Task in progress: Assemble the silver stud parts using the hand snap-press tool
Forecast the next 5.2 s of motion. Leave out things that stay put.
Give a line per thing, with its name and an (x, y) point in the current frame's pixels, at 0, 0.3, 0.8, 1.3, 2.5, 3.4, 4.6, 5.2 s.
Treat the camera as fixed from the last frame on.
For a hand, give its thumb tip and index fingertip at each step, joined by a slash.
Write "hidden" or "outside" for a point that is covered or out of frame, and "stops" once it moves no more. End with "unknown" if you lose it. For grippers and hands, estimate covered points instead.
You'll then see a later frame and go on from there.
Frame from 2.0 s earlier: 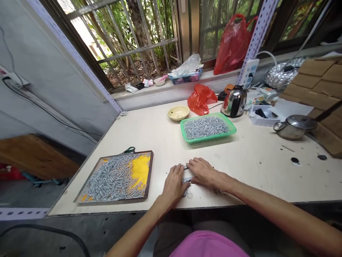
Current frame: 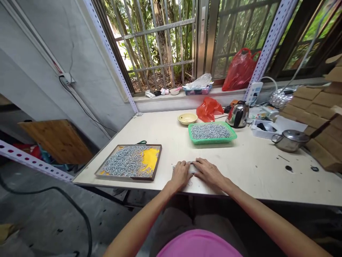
silver hand snap-press tool: (191, 170) (183, 174) (184, 174) (185, 177) (184, 177) (183, 175) hidden (182, 173)
small silver stud: hidden hidden hidden hidden (176, 182) (201, 129) hidden hidden
left hand: (191, 175)/(190, 165) (186, 190)/(187, 177) (177, 177)/(175, 180) (180, 180)/(176, 186) (174, 183)/(172, 187) (200, 131)/(201, 130) (154, 153)/(156, 154) (177, 175)/(174, 179)
right hand: (196, 174)/(194, 166) (200, 185)/(196, 174) (200, 183)/(196, 179) (202, 183)/(198, 181) (201, 183)/(198, 183) (200, 182)/(196, 180) unknown

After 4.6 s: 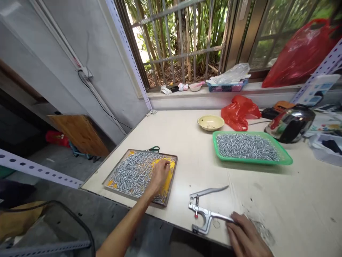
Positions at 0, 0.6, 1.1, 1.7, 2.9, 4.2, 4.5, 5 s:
left hand: (169, 166)/(171, 166) (200, 207)/(195, 209) (201, 212)/(195, 217) (203, 214)/(197, 220) (206, 217)/(197, 222) (203, 217)/(198, 223) (204, 216)/(198, 223) (218, 215)/(208, 195)

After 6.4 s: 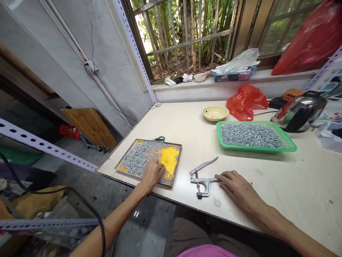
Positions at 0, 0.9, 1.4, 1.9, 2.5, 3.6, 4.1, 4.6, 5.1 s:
silver hand snap-press tool: (204, 180) (202, 169) (206, 177) (201, 173) (204, 177) (205, 181) (206, 187) (207, 187) (209, 189)
small silver stud: (199, 191) (221, 158) (236, 135) hidden hidden hidden hidden hidden hidden
small silver stud: hidden (185, 181) (194, 188) (198, 186) (202, 183) (202, 190) (204, 195) stops
left hand: (165, 167)/(164, 170) (183, 182)/(183, 181) (196, 190)/(194, 190) unknown
right hand: (223, 183)/(216, 177) (201, 187)/(201, 190) (238, 139)/(234, 136) (205, 181)/(200, 179) (227, 182)/(221, 181) (229, 183)/(224, 185) (233, 191)/(228, 192) (222, 170)/(220, 172) (223, 170)/(224, 171)

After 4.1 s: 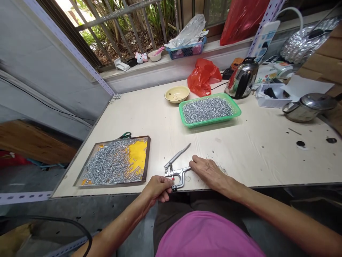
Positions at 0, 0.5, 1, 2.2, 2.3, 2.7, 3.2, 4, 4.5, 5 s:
silver hand snap-press tool: (178, 171) (180, 172) (181, 172) (185, 171) (186, 171) (186, 168) (181, 170) (171, 162) (168, 157) (172, 152)
left hand: (178, 181)/(172, 188) (180, 180)/(173, 187) (182, 180)/(174, 188) (183, 178)/(184, 163) (185, 177)/(186, 161) (185, 172)/(185, 163) (168, 167)/(170, 154) (135, 160)/(137, 159) unknown
right hand: (198, 168)/(194, 170) (188, 152)/(187, 154) (188, 152)/(190, 153) (190, 175)/(190, 161) (191, 175)/(190, 161) (191, 170)/(190, 165) (190, 172)/(184, 157) (173, 169)/(171, 171) (168, 173)/(168, 172) (170, 169)/(171, 169)

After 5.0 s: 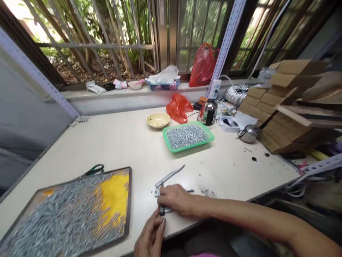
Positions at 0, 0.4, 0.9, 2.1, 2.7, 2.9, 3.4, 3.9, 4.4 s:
silver hand snap-press tool: (164, 184) (167, 188) (169, 187) (174, 197) (174, 196) (175, 198) (174, 203) (176, 205) (182, 198)
small silver stud: hidden hidden hidden (169, 206) (169, 208) (170, 211) (170, 217) (169, 221) hidden
left hand: (166, 224)/(166, 221) (169, 226)/(172, 224) (173, 234)/(176, 227) (171, 203)/(167, 212) (174, 206)/(166, 216) (176, 209)/(168, 218) (177, 216)/(169, 224) (170, 216)/(166, 233) (185, 204)/(180, 187)
right hand: (165, 208)/(166, 207) (167, 209)/(164, 211) (171, 208)/(169, 213) (190, 178)/(184, 174) (193, 195)/(191, 198) (194, 195)/(191, 198) (190, 205)/(182, 180) (192, 206)/(190, 192) (187, 199)/(182, 189)

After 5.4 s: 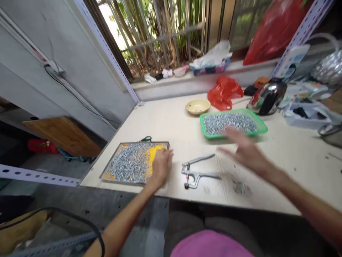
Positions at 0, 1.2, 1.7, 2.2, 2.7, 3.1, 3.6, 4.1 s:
silver hand snap-press tool: (195, 174) (200, 166) (209, 163) (209, 157) (209, 157) (209, 157) (213, 160) (213, 162)
small silver stud: hidden hidden hidden (187, 173) (205, 151) (219, 132) hidden hidden
left hand: (172, 157)/(174, 155) (183, 176)/(191, 174) (181, 179)/(190, 175) (178, 178)/(184, 175) (173, 181)/(182, 179) (177, 183)/(181, 185) (201, 166)/(196, 169) (204, 167)/(197, 172)
right hand: (223, 150)/(220, 134) (211, 171)/(209, 173) (218, 169)/(216, 170) (198, 171)/(193, 168) (185, 164)/(184, 167) (224, 136)/(219, 137) (220, 167)/(216, 168) (221, 169)/(216, 170)

